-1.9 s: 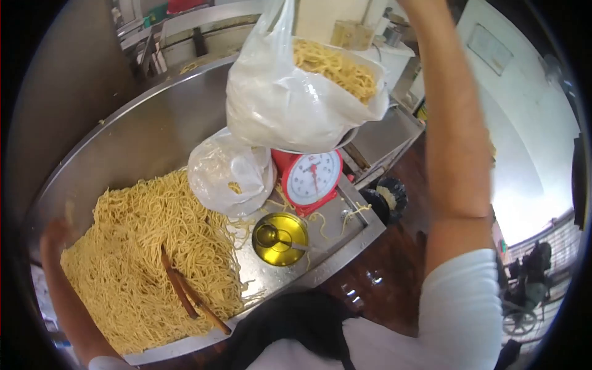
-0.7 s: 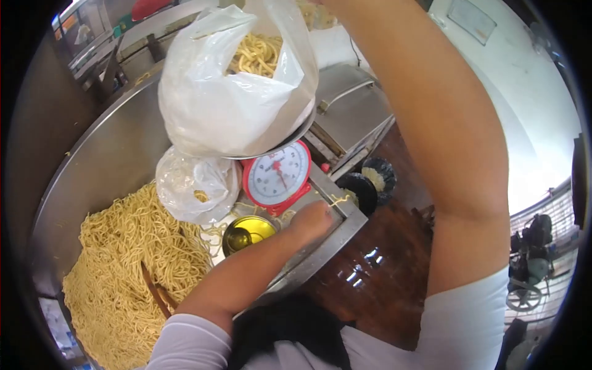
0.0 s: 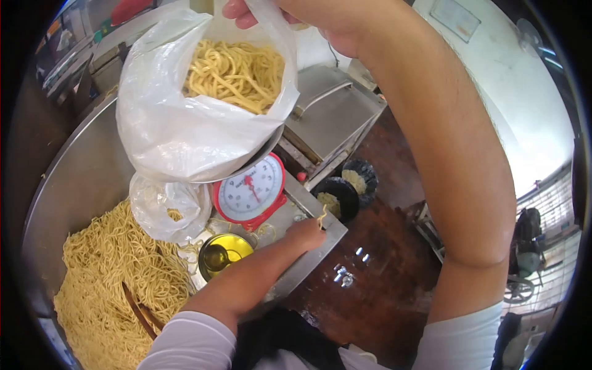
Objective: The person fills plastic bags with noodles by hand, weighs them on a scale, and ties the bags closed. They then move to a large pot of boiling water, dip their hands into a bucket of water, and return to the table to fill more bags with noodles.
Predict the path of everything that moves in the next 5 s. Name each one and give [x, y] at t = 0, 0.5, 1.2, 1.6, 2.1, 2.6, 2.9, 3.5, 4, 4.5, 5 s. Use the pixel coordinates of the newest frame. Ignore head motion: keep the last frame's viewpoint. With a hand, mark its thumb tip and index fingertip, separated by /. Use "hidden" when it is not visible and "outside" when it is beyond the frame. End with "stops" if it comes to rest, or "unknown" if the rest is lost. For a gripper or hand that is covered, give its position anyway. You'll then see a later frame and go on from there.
white plastic bag of noodles: [204, 102] [213, 105] [205, 94] [220, 85] [150, 88] [94, 302] [107, 336] [111, 322] stops
few loose noodle strands: [321, 217] [210, 228] hidden hidden hidden hidden hidden hidden hidden hidden hidden
left hand: [320, 233]/[313, 231] [164, 237]/[158, 233] [89, 305]/[71, 282] [106, 337]/[92, 317] [118, 362]/[104, 342] unknown
right hand: outside/[229, 8] [254, 9]/[277, 30] outside/[179, 16] [201, 23]/[227, 27] unknown

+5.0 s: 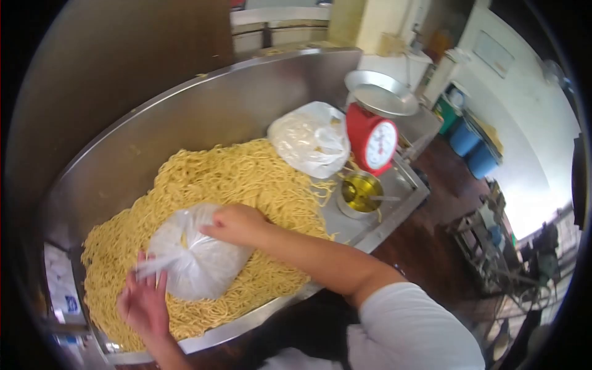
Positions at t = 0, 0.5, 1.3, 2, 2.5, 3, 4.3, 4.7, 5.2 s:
white plastic bag of noodles: [199, 253] [191, 260] [192, 253] [193, 248] [194, 248] [204, 243] [194, 250] [180, 253] [196, 254]
left hand: [129, 285]/[134, 262] [196, 237]/[190, 217] [150, 272]/[154, 269] [179, 247]/[170, 228] [184, 252]/[183, 244] [177, 238]/[173, 227] [162, 261]/[154, 242] [161, 297]/[172, 291] [174, 303]/[195, 284]
right hand: [203, 232]/[221, 230] [185, 240]/[180, 234] [197, 232]/[216, 233] [187, 239]/[189, 236] [177, 241]/[185, 241] [184, 259]/[185, 251] [185, 232]/[196, 229] [184, 260]/[185, 250] [182, 293]/[192, 287]

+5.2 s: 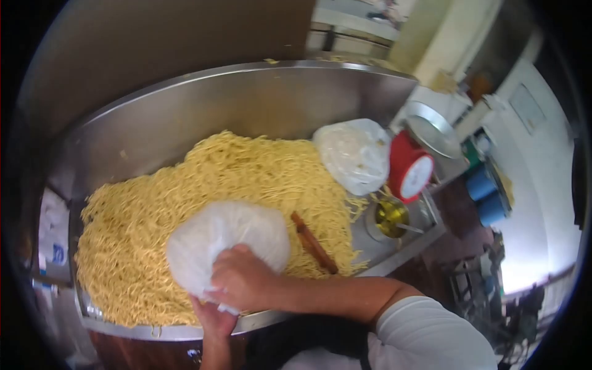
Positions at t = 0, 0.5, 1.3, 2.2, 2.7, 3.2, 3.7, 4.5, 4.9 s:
white plastic bag of noodles: [228, 248] [296, 252] [291, 243] [424, 312] [472, 331] [490, 322] outside hidden hidden
left hand: [187, 291]/[213, 274] [240, 290]/[240, 268] [224, 279]/[254, 268] [361, 317]/[375, 306] [450, 317]/[445, 313] [484, 298]/[473, 310] [472, 289]/[463, 291] [458, 319]/[453, 317] [453, 318]/[449, 317]
right hand: [214, 292]/[226, 286] [250, 280]/[262, 274] [243, 256]/[249, 249] outside [478, 355]/[479, 346] [507, 321]/[500, 331] outside outside outside

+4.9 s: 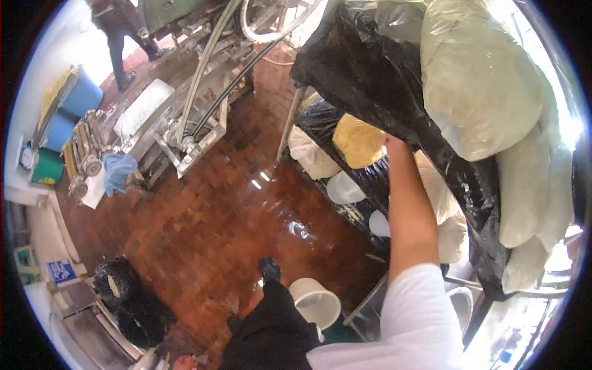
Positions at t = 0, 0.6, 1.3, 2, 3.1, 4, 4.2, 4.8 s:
left hand: [189, 356]/[191, 354] [191, 344]/[184, 344] outside outside outside unknown
right hand: [386, 114]/[395, 106] [453, 156]/[457, 155] [209, 265]/[204, 255] outside outside unknown

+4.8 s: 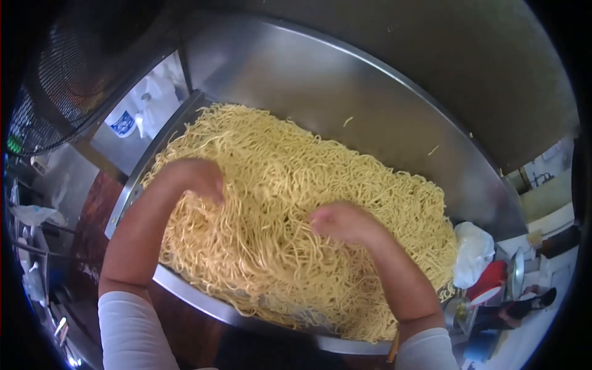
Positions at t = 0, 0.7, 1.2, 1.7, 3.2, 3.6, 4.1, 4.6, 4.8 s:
pair of long wooden sticks: [394, 348] [394, 348] [394, 348] [394, 348] [461, 315] [472, 320] [460, 309] [454, 307] [436, 324]
large heap of yellow noodles: [296, 222] [290, 218] [280, 222] [309, 228] [365, 255] [339, 241] [359, 248] [351, 249] [362, 255]
left hand: [222, 208]/[218, 190] [256, 121]/[265, 129] [242, 227]/[241, 212] [239, 231]/[238, 206] [424, 265]/[425, 227] [397, 245]/[392, 239] [434, 223]/[419, 211] [437, 246]/[428, 223] [387, 337]/[392, 318]
right hand: [320, 230]/[312, 217] [316, 197]/[318, 187] [309, 262]/[311, 248] [334, 276]/[341, 263] [473, 341]/[472, 325] [502, 349]/[499, 337] [459, 316]/[457, 304] [448, 319]/[448, 303] [441, 352]/[435, 344]

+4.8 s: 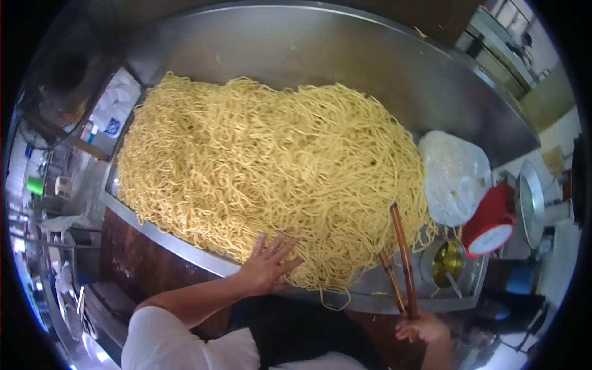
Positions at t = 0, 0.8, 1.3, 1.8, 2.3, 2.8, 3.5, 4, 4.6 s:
pair of long wooden sticks: [401, 276] [390, 285] [432, 284] [430, 295] [459, 286] [442, 234] [245, 142] [230, 172] [251, 228]
large heap of yellow noodles: [268, 176] [270, 181] [282, 183] [295, 173] [300, 185] [271, 180] [208, 167] [210, 157] [210, 159]
left hand: [291, 274]/[298, 249] [301, 264]/[313, 241] [371, 219]/[368, 193] [380, 199]/[381, 181] [355, 115]/[336, 104] [331, 124]/[324, 121] [162, 101]/[158, 91] [195, 139]/[199, 133] [158, 142]/[163, 131]
right hand: [404, 320]/[402, 307] [384, 313]/[383, 299] [438, 353]/[448, 327] [428, 360]/[438, 337] [461, 345]/[470, 319] [469, 364]/[476, 329] [273, 173]/[268, 150] [223, 204]/[235, 186] [257, 329]/[281, 307]

